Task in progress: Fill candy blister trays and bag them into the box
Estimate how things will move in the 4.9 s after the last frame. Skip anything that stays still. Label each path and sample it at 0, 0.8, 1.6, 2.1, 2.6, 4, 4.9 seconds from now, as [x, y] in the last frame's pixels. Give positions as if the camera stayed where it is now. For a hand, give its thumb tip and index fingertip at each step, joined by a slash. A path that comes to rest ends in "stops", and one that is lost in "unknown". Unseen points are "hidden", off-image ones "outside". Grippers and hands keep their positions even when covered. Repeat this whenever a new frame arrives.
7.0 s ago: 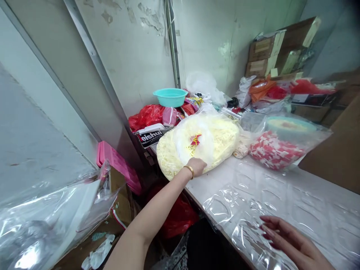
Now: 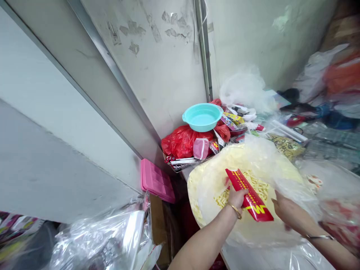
large plastic bag of yellow candy fries: [247, 194] [246, 184] [243, 184] [243, 179] [245, 183] [270, 201] [246, 171]
long stack of red fry cartons: [249, 195] [258, 183] stops
left hand: [250, 192]/[242, 183] [222, 179]/[220, 170] [218, 159]/[213, 155] [225, 192]/[229, 179] [215, 194]/[217, 198] [235, 204]/[241, 189] [219, 186]/[220, 184]
right hand: [274, 198]/[272, 192] [269, 188]/[273, 177] unknown

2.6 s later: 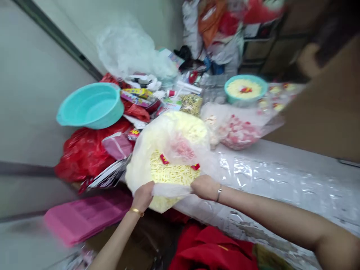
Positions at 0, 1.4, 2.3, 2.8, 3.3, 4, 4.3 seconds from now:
large plastic bag of yellow candy fries: [172, 159] [189, 165] [167, 148] [175, 155] [168, 154] stops
small red fry carton: hidden hidden hidden hidden hidden [184, 177] [191, 173]
left hand: [152, 188]/[155, 190] [173, 181]/[174, 164] [154, 177]/[155, 174] [177, 195]/[176, 180] [172, 164]/[168, 161] [180, 175]/[179, 175] [169, 165]/[169, 167]
right hand: [192, 193]/[194, 189] [213, 151]/[215, 133] unknown

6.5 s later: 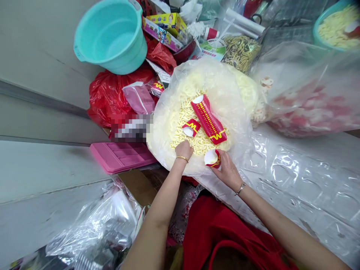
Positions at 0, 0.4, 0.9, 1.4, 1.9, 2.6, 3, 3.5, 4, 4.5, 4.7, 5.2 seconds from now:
small red fry carton: [213, 158] [210, 155] [208, 154] [211, 156] [213, 157] [215, 157] [215, 157] [219, 159] [253, 179] [273, 174] [268, 156] [267, 164]
left hand: [190, 148]/[189, 146] [188, 144]/[183, 148] [205, 154]/[200, 155] [210, 158]/[209, 156] [203, 154]/[207, 152] [193, 143]/[192, 145] [199, 144]/[199, 146] [216, 166]/[217, 156] [250, 178]/[251, 177] [270, 175]/[269, 176] [263, 159]/[262, 161] [264, 165]/[267, 162]
right hand: [210, 166]/[216, 150] [207, 162]/[213, 146] [207, 161]/[208, 145] [210, 162]/[210, 147] [211, 166]/[214, 150] [212, 165]/[218, 149] [212, 166]/[219, 149] [215, 167]/[221, 149] [245, 184]/[253, 168] [265, 179]/[282, 167] [260, 169]/[283, 159] [262, 169]/[271, 157]

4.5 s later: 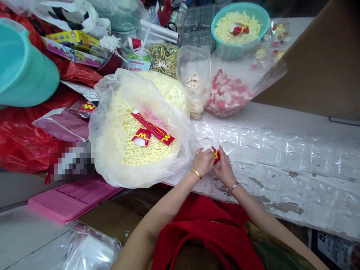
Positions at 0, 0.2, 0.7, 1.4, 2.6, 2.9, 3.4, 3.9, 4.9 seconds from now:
small red fry carton: [215, 155] [211, 142] [214, 147] [211, 149] stops
small red fry carton: [141, 138] [141, 138] [141, 138] [142, 140] [164, 151] [162, 156] [162, 161] [167, 160] [172, 166]
left hand: [214, 157]/[215, 158] [208, 145]/[209, 147] [213, 149]/[215, 146] [147, 142]/[142, 143] [127, 154]/[126, 155] [129, 158]/[131, 155] [151, 164]/[151, 159] [148, 162]/[149, 162] [163, 172]/[162, 175]
right hand: [212, 162]/[220, 147] [210, 154]/[221, 140] [213, 153]/[215, 141] [197, 171]/[193, 162] [158, 159]/[157, 143] [156, 165]/[155, 148] [156, 169]/[152, 156] [161, 170]/[161, 154] [166, 176]/[162, 161]

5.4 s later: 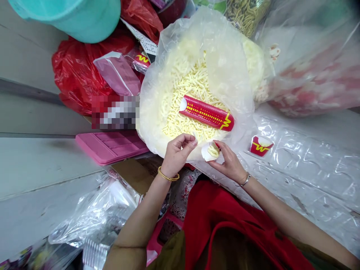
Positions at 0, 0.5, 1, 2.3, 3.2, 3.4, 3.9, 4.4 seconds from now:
small red fry carton: [211, 151] [216, 150] [210, 148] [206, 145] [205, 142] [208, 140] [208, 139] [224, 145]
left hand: [197, 142]/[195, 142] [215, 159]/[216, 155] [174, 131]/[172, 131] [190, 136]/[189, 138] [204, 145]/[204, 148] [196, 129]/[194, 131] [181, 132]/[178, 138] [228, 157]/[225, 151]
right hand: [209, 161]/[213, 142] [213, 158]/[214, 140] [207, 157]/[212, 137] [203, 153]/[207, 137] [202, 149]/[203, 134] [205, 149]/[210, 132] [204, 148]/[211, 131] [222, 152]/[222, 136]

